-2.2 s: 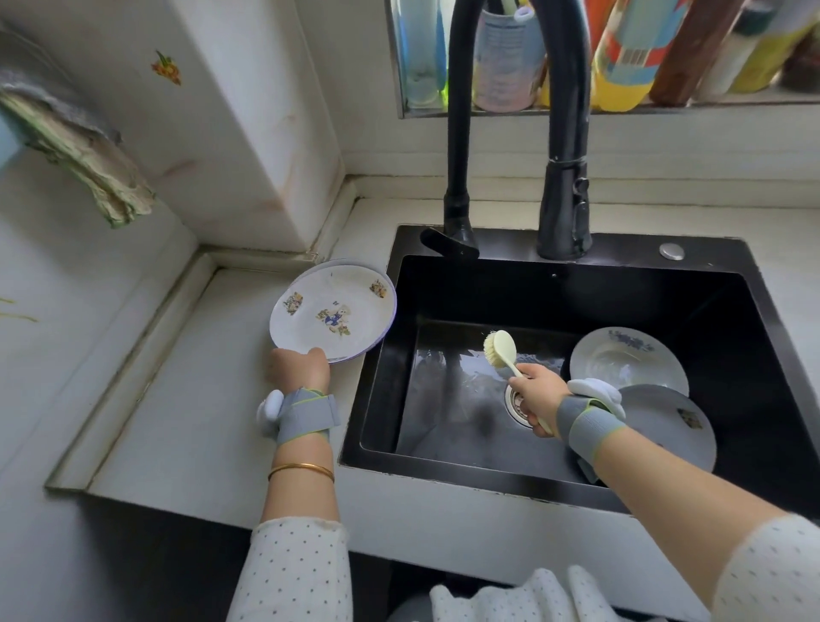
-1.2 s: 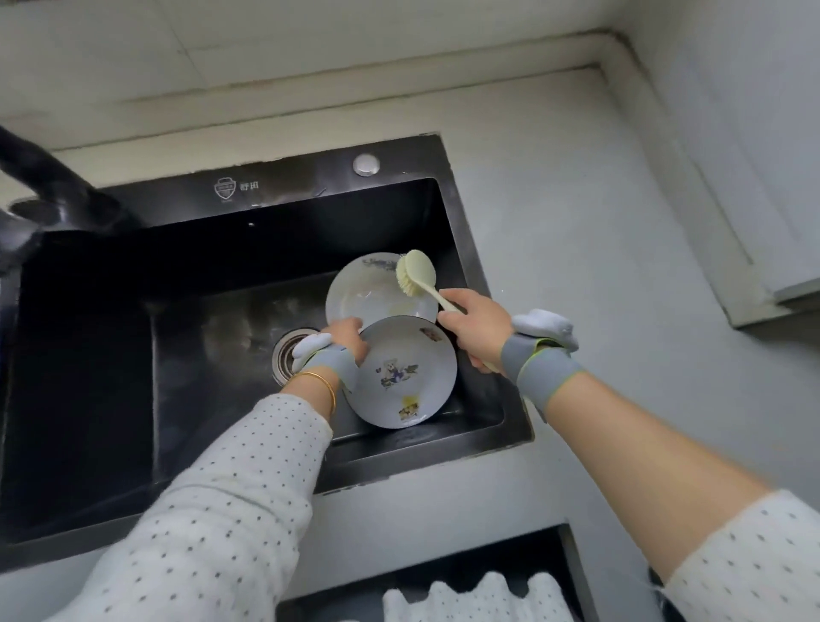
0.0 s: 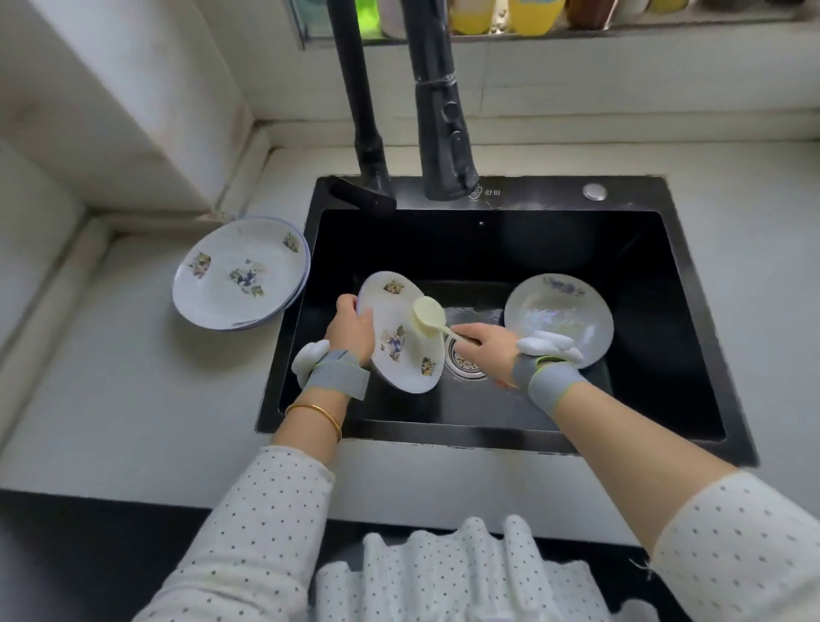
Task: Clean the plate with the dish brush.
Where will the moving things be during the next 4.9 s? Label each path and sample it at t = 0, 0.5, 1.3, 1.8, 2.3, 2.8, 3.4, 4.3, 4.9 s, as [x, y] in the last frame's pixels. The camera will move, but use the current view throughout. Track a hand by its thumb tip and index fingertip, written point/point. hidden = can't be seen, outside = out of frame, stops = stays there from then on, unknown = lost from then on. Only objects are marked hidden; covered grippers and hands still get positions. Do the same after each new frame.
pale yellow dish brush: [452, 333] [471, 363] [457, 313] [474, 340] [445, 307] [449, 370] [468, 368] [424, 341] [444, 299]
blue-rimmed cartoon plate: [401, 332] [403, 330] [434, 324] [414, 323] [431, 319] [406, 322] [406, 326] [413, 307] [426, 309]
left hand: [366, 305]/[360, 304] [362, 309]/[365, 297] [388, 301]/[396, 292] [372, 307]/[378, 297] [387, 296]/[392, 289] [371, 301]/[373, 289] [366, 300]/[374, 297] [366, 299]/[371, 295] [383, 291]/[389, 284]
right hand: [457, 341]/[445, 329] [475, 367]/[469, 369] [471, 332]/[464, 321] [485, 352]/[476, 345] [447, 326]/[440, 317] [465, 383]/[450, 377] [478, 367]/[463, 361] [439, 348]/[421, 336] [462, 314]/[454, 293]

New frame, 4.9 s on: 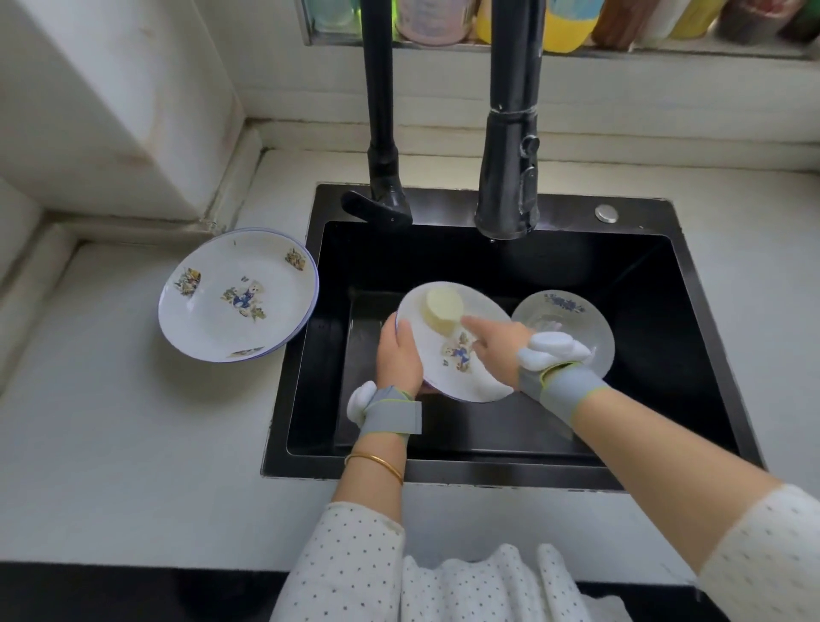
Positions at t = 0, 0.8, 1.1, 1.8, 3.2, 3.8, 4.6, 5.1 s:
pale yellow dish brush: [464, 323] [437, 358] [493, 321] [509, 369] [480, 358] [472, 325] [323, 264] [315, 257]
blue-rimmed cartoon plate: [457, 341] [420, 315] [453, 329] [484, 320] [466, 313] [370, 336] [242, 298] [241, 294]
left hand: [403, 316]/[405, 306] [364, 282]/[360, 270] [401, 286]/[406, 273] [419, 293]/[404, 278] [394, 310]/[380, 291] [284, 340]/[283, 323] [188, 356]/[196, 353] [191, 344]/[171, 346]
right hand: [485, 341]/[473, 317] [463, 361]/[439, 354] [509, 334]/[490, 322] [543, 381]/[503, 365] [502, 371]/[464, 347] [451, 348]/[459, 365] [326, 296]/[322, 299] [318, 285]/[321, 286]

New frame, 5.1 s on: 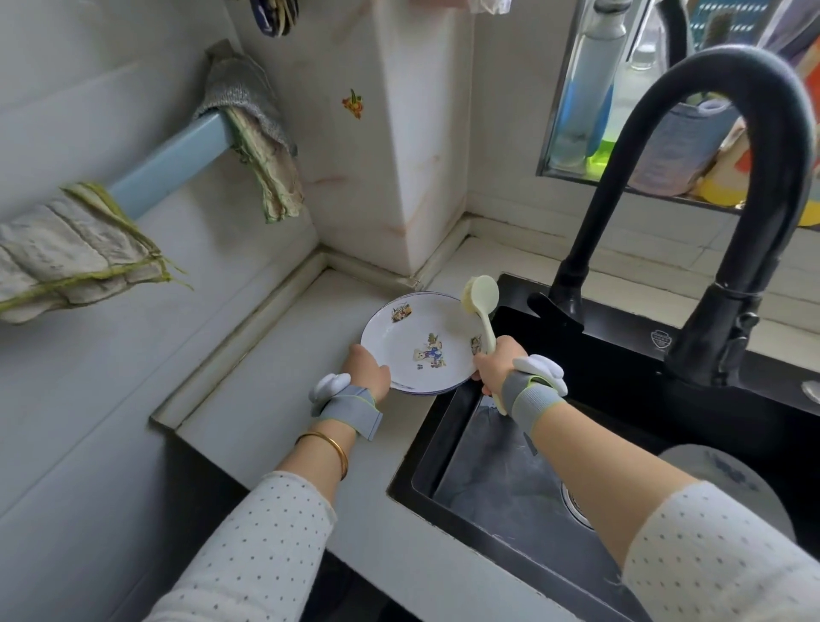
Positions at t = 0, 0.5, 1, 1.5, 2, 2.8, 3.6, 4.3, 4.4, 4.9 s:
pale yellow dish brush: [488, 333] [548, 392] outside outside [788, 527] [564, 506] [593, 446] [566, 457] [573, 458] [573, 452]
white plate with blue flowers: [723, 501] [723, 501] [723, 501] [704, 510] [661, 487] [559, 463] [584, 457] [592, 464] [590, 465] [601, 464]
left hand: [377, 366]/[362, 362] [474, 367]/[472, 377] [657, 522]/[649, 528] [650, 511]/[629, 505] [631, 468]/[614, 452] [513, 433]/[498, 408] [538, 416]/[544, 403] [539, 421]/[546, 412] [540, 421]/[549, 412] [548, 420]/[557, 412]
right hand: [483, 356]/[483, 358] [544, 418]/[545, 421] outside outside [789, 561]/[787, 562] [579, 523]/[560, 506] [605, 471]/[596, 446] [572, 467]/[562, 446] [587, 463]/[574, 446] [579, 454]/[567, 443]

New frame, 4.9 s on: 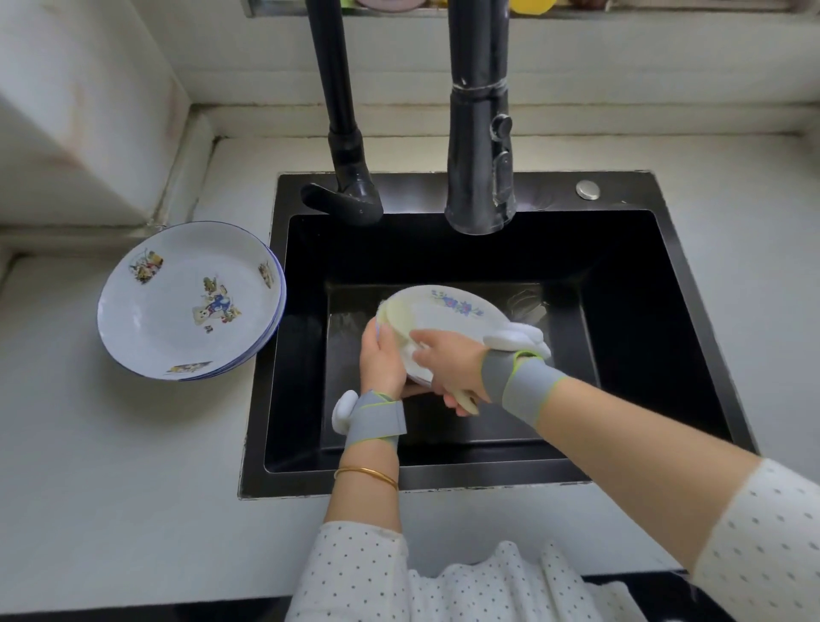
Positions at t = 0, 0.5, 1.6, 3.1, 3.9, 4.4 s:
pale yellow dish brush: [418, 342] [486, 356] [429, 323] [438, 390] [449, 312] [413, 343]
white plate with blue flowers: [447, 339] [424, 341] [435, 338] [404, 334] [433, 334] [431, 332]
left hand: [384, 322]/[392, 309] [368, 324]/[373, 308] [369, 328]/[377, 312] [346, 321]/[345, 301] [375, 314]/[388, 298] [365, 318]/[372, 301]
right hand: [421, 343]/[411, 335] [512, 383]/[487, 354] [442, 344]/[429, 319] [455, 397]/[430, 382] [453, 326]/[442, 318] [438, 356]/[417, 330]

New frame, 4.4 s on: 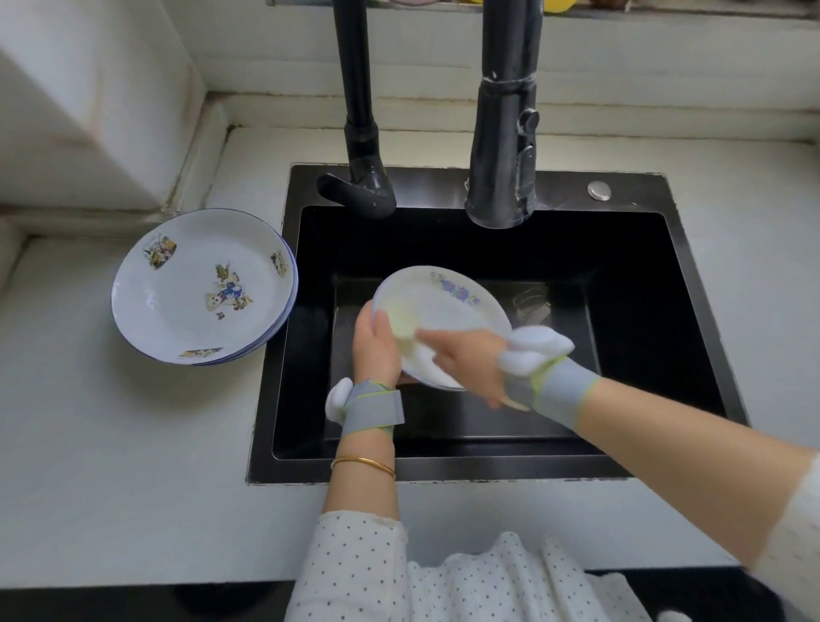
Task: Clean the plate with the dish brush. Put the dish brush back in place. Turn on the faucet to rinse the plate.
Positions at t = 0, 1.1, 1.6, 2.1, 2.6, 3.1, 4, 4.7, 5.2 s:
pale yellow dish brush: [423, 339] [457, 388] [468, 348] [520, 305] outside outside outside stops
white plate with blue flowers: [442, 327] [422, 341] [419, 328] [445, 307] [458, 224] hidden hidden [460, 307] [487, 344]
left hand: [376, 312]/[383, 296] [372, 316]/[370, 297] [372, 304]/[360, 281] [396, 265]/[379, 232] [417, 142]/[401, 124] unknown
right hand: [448, 351]/[427, 326] [475, 402]/[456, 383] [474, 356]/[458, 350] [518, 306]/[502, 310] [511, 9]/[502, 12] unknown

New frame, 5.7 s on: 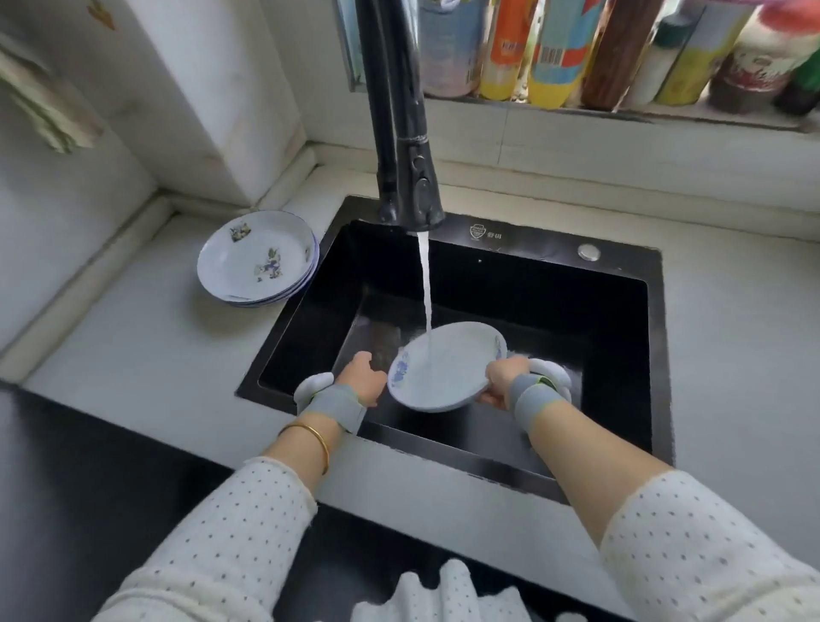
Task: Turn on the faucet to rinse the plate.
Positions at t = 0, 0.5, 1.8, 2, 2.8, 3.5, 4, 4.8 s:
white plate with blue flowers: [447, 367] [451, 332] [447, 328] [452, 318] [431, 316] [445, 328] [446, 334] [445, 337]
left hand: [379, 378]/[368, 355] [403, 368]/[395, 355] [405, 380]/[412, 356] [413, 364]/[414, 344] [407, 359]/[399, 333] [417, 358]/[411, 338] [411, 359]/[418, 333] [402, 372]/[408, 358]
right hand: [495, 378]/[488, 371] [493, 367]/[493, 357] [487, 330]/[495, 336] [502, 343]/[503, 331] [447, 357]/[452, 357] [460, 372]/[462, 375] [482, 351]/[483, 359] [507, 333]/[501, 332]

